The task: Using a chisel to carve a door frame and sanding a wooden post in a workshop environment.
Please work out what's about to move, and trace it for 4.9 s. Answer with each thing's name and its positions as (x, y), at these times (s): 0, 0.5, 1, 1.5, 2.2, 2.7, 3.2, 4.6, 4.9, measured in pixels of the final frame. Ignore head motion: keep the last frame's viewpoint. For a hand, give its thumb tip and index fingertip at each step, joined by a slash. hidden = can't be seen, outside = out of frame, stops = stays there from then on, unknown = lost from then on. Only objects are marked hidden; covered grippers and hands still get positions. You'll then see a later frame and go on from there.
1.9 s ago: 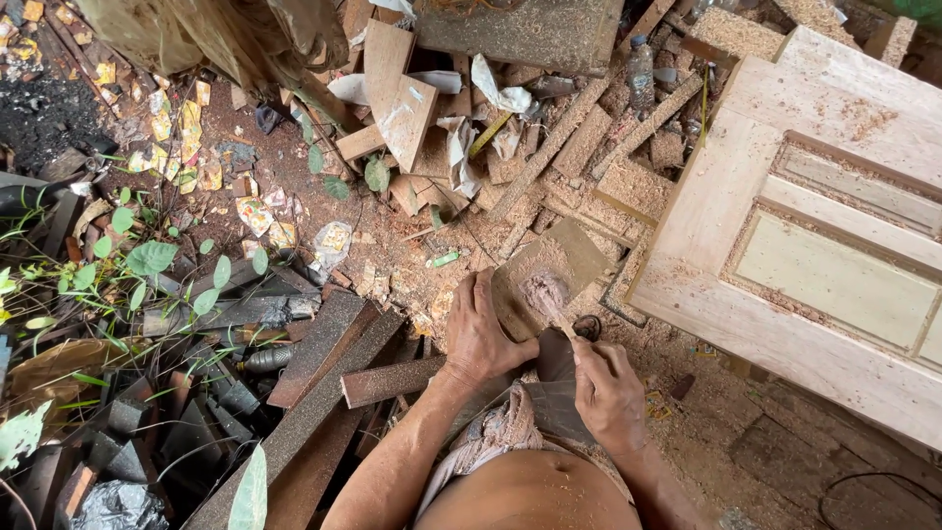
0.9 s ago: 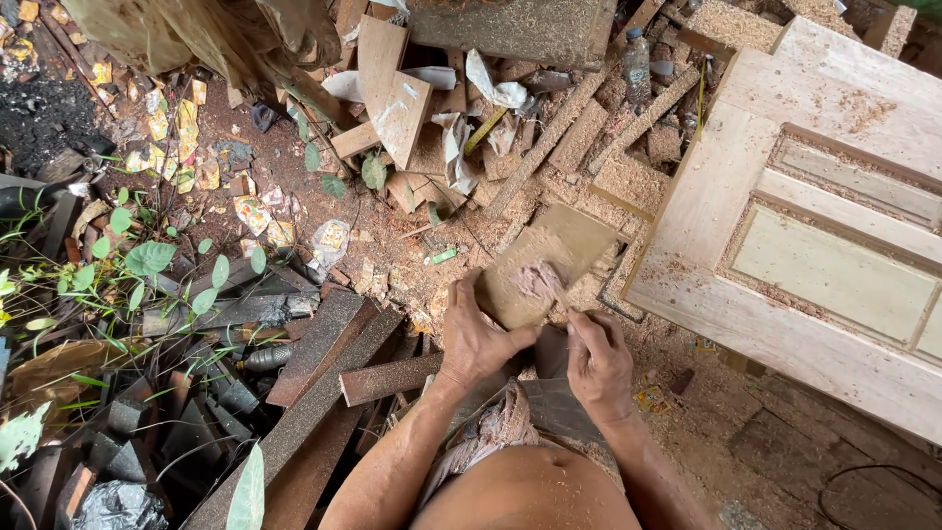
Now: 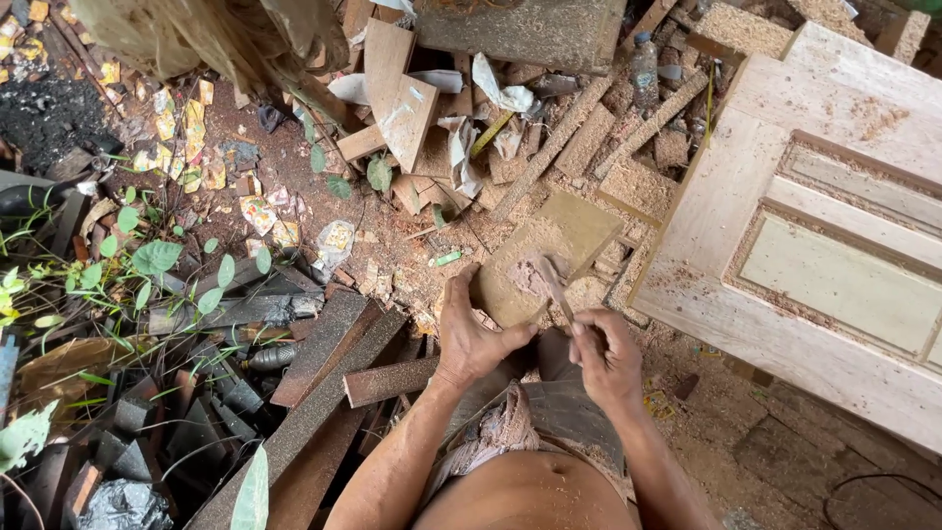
small wooden board with pink putty: (545, 259) (537, 251) (530, 252) (531, 266) (495, 264) (471, 254) (419, 224) (393, 398) (400, 404)
small wooden mixing stick: (558, 293) (586, 296) (568, 326) (538, 300) (558, 321) (534, 295) (586, 164) hidden hidden
left hand: (535, 329)/(476, 267) (523, 315)/(463, 259) (512, 319)/(439, 286) (522, 333)/(468, 289) (488, 322)/(446, 294) (460, 294)/(433, 285) (427, 253)/(404, 261) (388, 434)/(390, 444) (408, 444)/(403, 464)
right hand: (581, 329)/(575, 320) (595, 333)/(600, 316) (581, 353)/(581, 338) (557, 329)/(555, 317) (565, 332)/(566, 320) (562, 306)/(551, 295) (585, 185)/(586, 171) (469, 251)/(473, 256) outside

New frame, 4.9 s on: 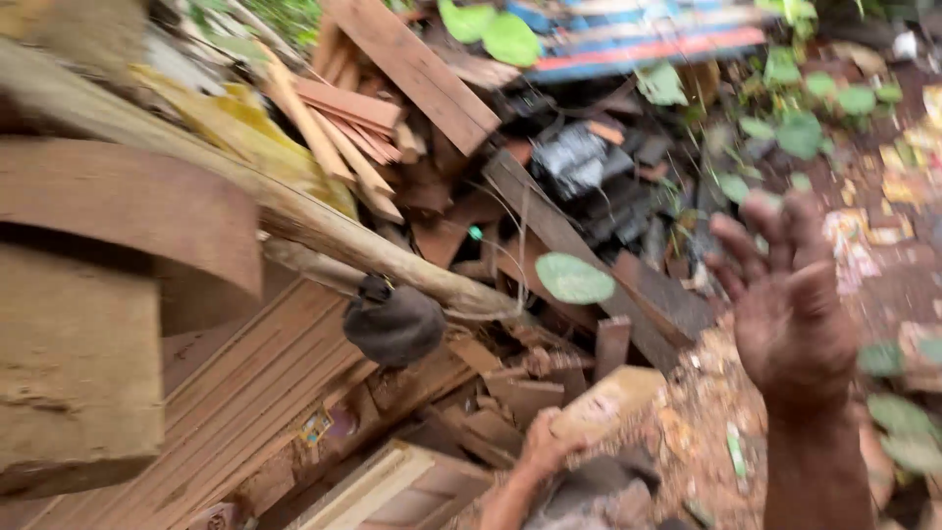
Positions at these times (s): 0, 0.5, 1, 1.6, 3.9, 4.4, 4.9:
small wooden board with pink putty: (606, 408) (689, 414) (831, 524) outside hidden hidden hidden
thin reddish wooden strip: hidden hidden hidden hidden (385, 133) (379, 133) (472, 154)
left hand: (586, 441)/(560, 413) (644, 455)/(622, 401) outside/(764, 487) outside/(764, 528) unknown

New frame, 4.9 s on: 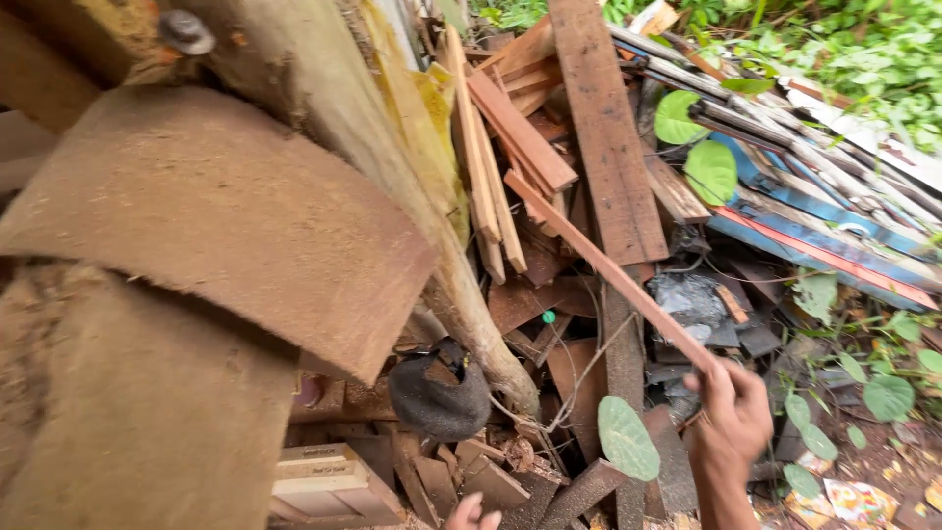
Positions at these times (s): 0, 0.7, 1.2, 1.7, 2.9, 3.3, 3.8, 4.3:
thin reddish wooden strip: (611, 272) outside outside outside outside outside outside outside
left hand: (507, 499)/(492, 478) (721, 522)/(722, 503) (648, 482)/(650, 486) (563, 523)/outside outside outside/(629, 529) (617, 529)/(596, 516) outside/(587, 517)
right hand: (716, 368)/(711, 362) outside outside outside outside outside outside outside

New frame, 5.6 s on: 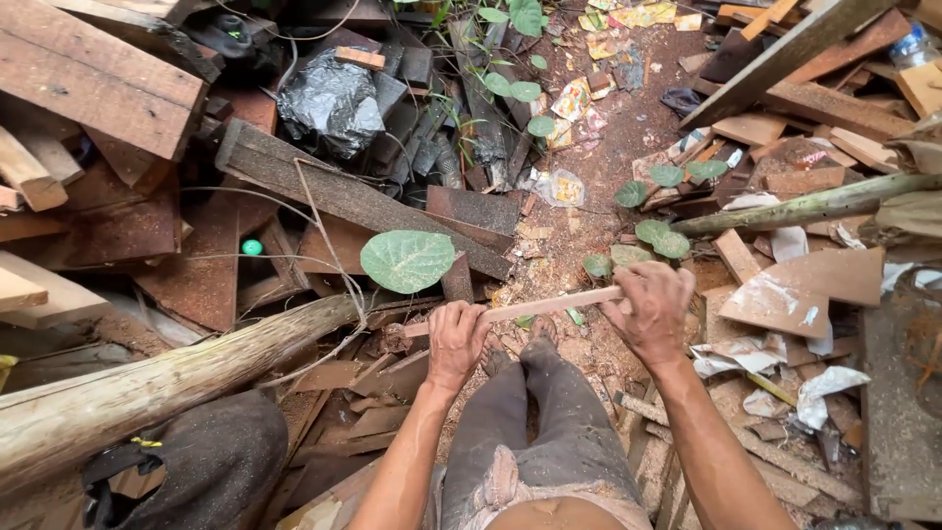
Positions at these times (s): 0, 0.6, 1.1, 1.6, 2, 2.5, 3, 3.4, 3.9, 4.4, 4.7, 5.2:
thin reddish wooden strip: (523, 309) (522, 331) (527, 336) (529, 341) (524, 345) (583, 326) (555, 363) (539, 379) (566, 326) (562, 299) (545, 314) (524, 323)
left hand: (491, 325)/(481, 313) (489, 331)/(484, 339) (485, 332)/(471, 329) (481, 325)/(465, 338) (481, 334)/(466, 345) (512, 366)/(495, 379) (532, 390)/(521, 385) (522, 389)/(523, 374) (499, 383)/(510, 375) (521, 317)/(509, 321) (531, 320)/(509, 327) (516, 331)/(499, 341)
right hand: (604, 299)/(617, 282) (633, 318)/(640, 319) (644, 317)/(659, 312) (597, 347)/(614, 325) (611, 342)/(624, 331) (627, 321)/(685, 282) (568, 365)/(574, 358) (541, 390)/(548, 375) (577, 318)/(628, 282) (613, 294)/(625, 291) (619, 318)/(630, 321) (578, 316)/(599, 326)

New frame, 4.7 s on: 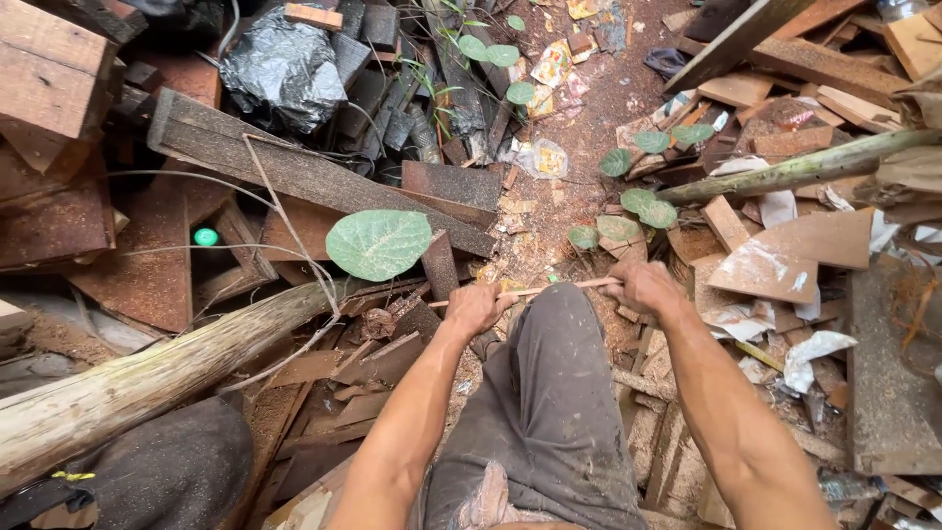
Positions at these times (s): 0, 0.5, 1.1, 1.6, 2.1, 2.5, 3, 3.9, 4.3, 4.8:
thin reddish wooden strip: (530, 291) (508, 301) (503, 292) (555, 228) (566, 272) (573, 302) (642, 282) (440, 321) (285, 350) outside
broken length of reddish wooden strip: hidden hidden hidden (516, 262) (249, 180) hidden hidden hidden hidden hidden
left hand: (515, 299)/(493, 306) (500, 310)/(483, 321) (485, 310)/(473, 322) (508, 306)/(513, 328) (374, 240)/(394, 244) outside (665, 308)/(656, 264) (393, 341)/(398, 316) unknown
right hand: (607, 292)/(618, 295) (564, 292)/(586, 301) (552, 277)/(561, 277) (562, 234)/(549, 241) (453, 184)/(447, 194) (575, 284)/(591, 266) (637, 267)/(630, 265) unknown

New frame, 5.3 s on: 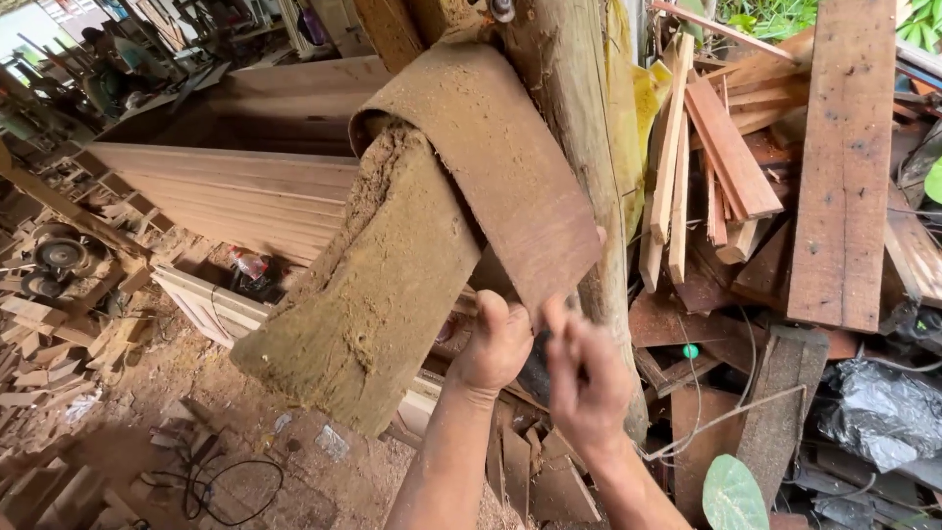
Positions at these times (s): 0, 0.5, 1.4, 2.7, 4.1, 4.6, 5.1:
thin reddish wooden strip: (556, 318) (548, 326) (592, 289) (545, 328) (555, 315) (550, 335) (566, 313)
curved brown sandpaper sheet: (500, 162) (487, 169) (492, 176) (483, 165) (483, 166) (481, 160) (487, 164)
left hand: (489, 290)/(480, 288) (495, 297)/(571, 273) (500, 303)/(564, 270) (499, 314)/(576, 268) (512, 320)/(563, 301) (514, 320)/(562, 301) (513, 317)/(578, 288)
right hand: (568, 335)/(575, 334) (570, 335)/(570, 353) (588, 317)/(589, 311) (567, 336)/(555, 330) (583, 333)/(580, 314) (567, 353)/(569, 336) (572, 335)/(567, 312)

